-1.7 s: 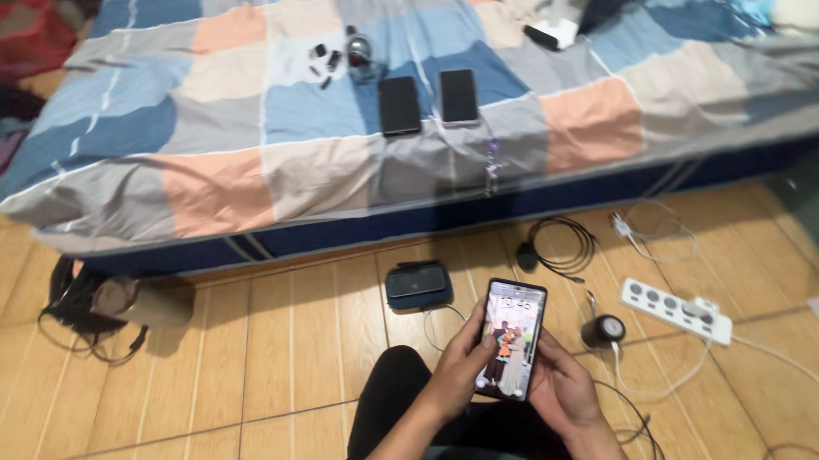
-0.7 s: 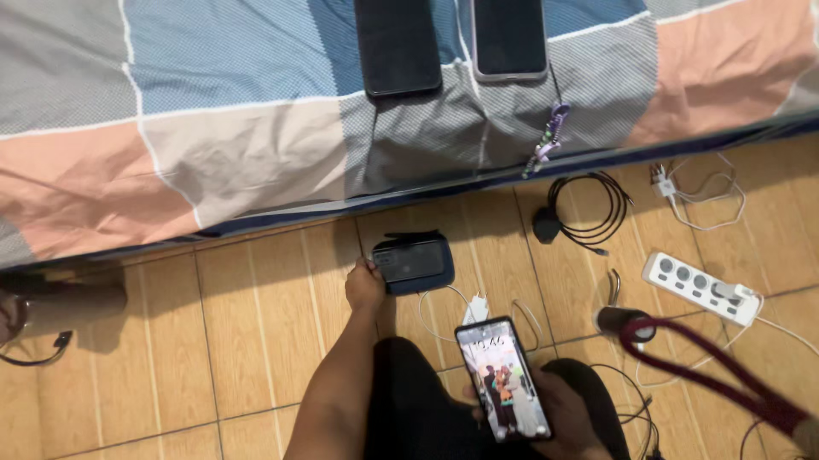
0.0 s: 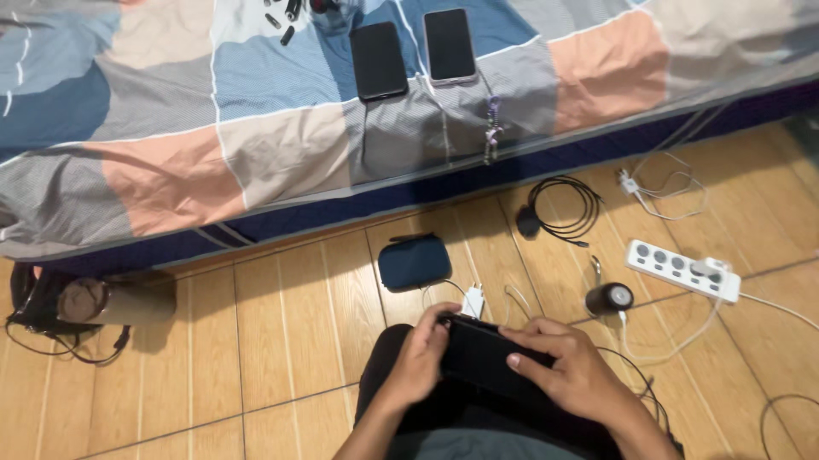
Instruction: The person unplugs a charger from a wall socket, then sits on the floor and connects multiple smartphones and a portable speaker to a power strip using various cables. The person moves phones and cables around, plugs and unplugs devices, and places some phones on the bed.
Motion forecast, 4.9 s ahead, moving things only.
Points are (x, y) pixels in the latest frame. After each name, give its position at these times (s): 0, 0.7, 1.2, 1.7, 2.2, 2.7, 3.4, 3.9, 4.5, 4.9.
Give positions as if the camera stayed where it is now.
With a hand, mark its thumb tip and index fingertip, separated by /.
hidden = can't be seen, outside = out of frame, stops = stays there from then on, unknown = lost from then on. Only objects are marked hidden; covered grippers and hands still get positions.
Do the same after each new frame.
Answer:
black smartphone: (493, 356) (529, 425) (517, 379) (545, 109) (511, 44) stops
black charger with thin coiled cable: (650, 402) (650, 402) (650, 402) (650, 402) (650, 402) (650, 402) (584, 387) (697, 410) (692, 399) (690, 411)
left hand: (447, 324)/(459, 308) (482, 386)/(496, 375) (474, 352)/(486, 349) (518, 64)/(508, 52) (479, 21)/(483, 11) (486, 255)/(490, 243) (503, 370)/(509, 360) (538, 388)/(544, 379) (546, 369)/(549, 363) (552, 350)/(553, 345)
right hand: (510, 360)/(501, 330) (580, 403)/(566, 389) (553, 419)/(545, 380) (555, 167)/(568, 139) (508, 70)/(531, 53) (651, 382)/(662, 379) (623, 399)/(622, 387) (704, 442)/(710, 433) (696, 386)/(710, 379) (668, 312)/(673, 300)

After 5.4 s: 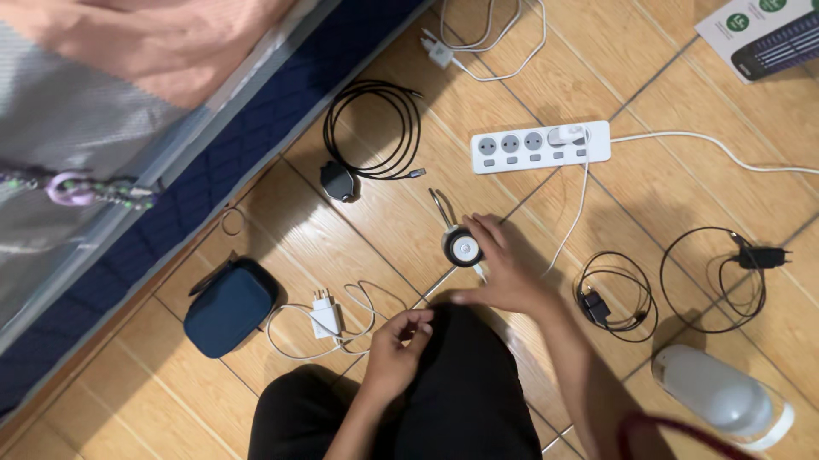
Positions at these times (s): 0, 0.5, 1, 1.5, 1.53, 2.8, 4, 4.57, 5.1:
black water pump with metal spout: (463, 247) (468, 328) (482, 437) outside outside (464, 324) (476, 303) (468, 309) (453, 324)
white charger with white cable: (567, 134) (567, 134) (567, 134) (567, 134) (567, 134) (567, 134) (567, 134) (564, 134) (699, 172)
left hand: (426, 327)/(428, 316) (471, 347)/(423, 262) (435, 445)/(429, 305) (310, 284)/(390, 255) (311, 283)/(391, 254) (474, 341)/(439, 295) (485, 319)/(448, 274) (477, 328)/(445, 282) (464, 339)/(427, 292)
right hand: (462, 284)/(469, 222) (463, 351)/(491, 319) (471, 447)/(505, 427) outside outside (617, 192)/(642, 165) (617, 133)/(627, 104) (559, 147)/(561, 129) (655, 173)/(681, 142)

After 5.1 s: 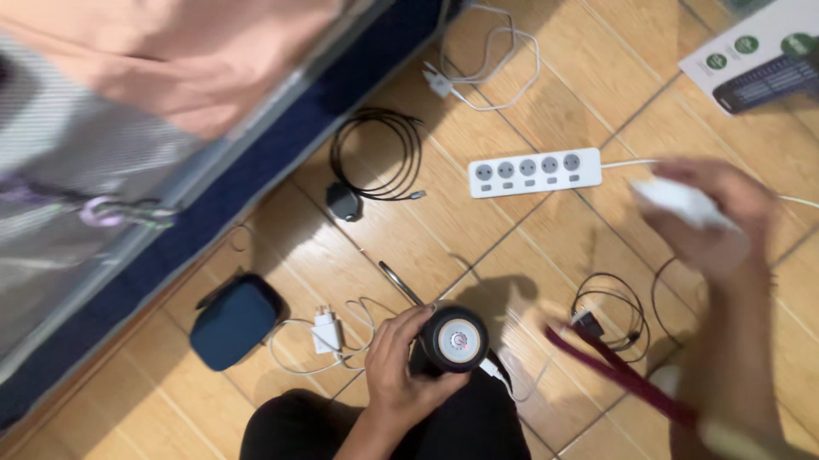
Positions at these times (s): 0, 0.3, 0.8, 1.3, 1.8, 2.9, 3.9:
black water pump with metal spout: (452, 340) (425, 403) outside outside (269, 394) (437, 248) (437, 248)
white charger with white cable: (676, 202) (639, 440) outside outside outside (452, 394) outside
left hand: (462, 356)/(428, 309) (441, 426)/(394, 373) outside outside (315, 409)/(243, 365) (404, 337)/(411, 332) outside
right hand: (638, 203)/(659, 175) (600, 432)/(589, 410) outside outside (505, 444)/(494, 448) (460, 350)/(448, 353) outside

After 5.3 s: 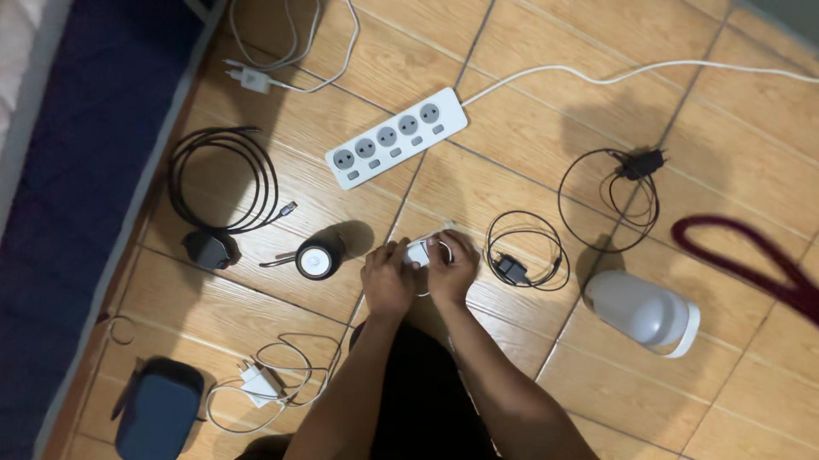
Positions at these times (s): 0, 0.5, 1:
white charger with white cable: (420, 253) (408, 287) (408, 287)
left hand: (413, 266)/(407, 239) (380, 395)/(366, 364) outside
right hand: (431, 241)/(440, 237) (681, 346)/(686, 346) (665, 326)/(700, 310)

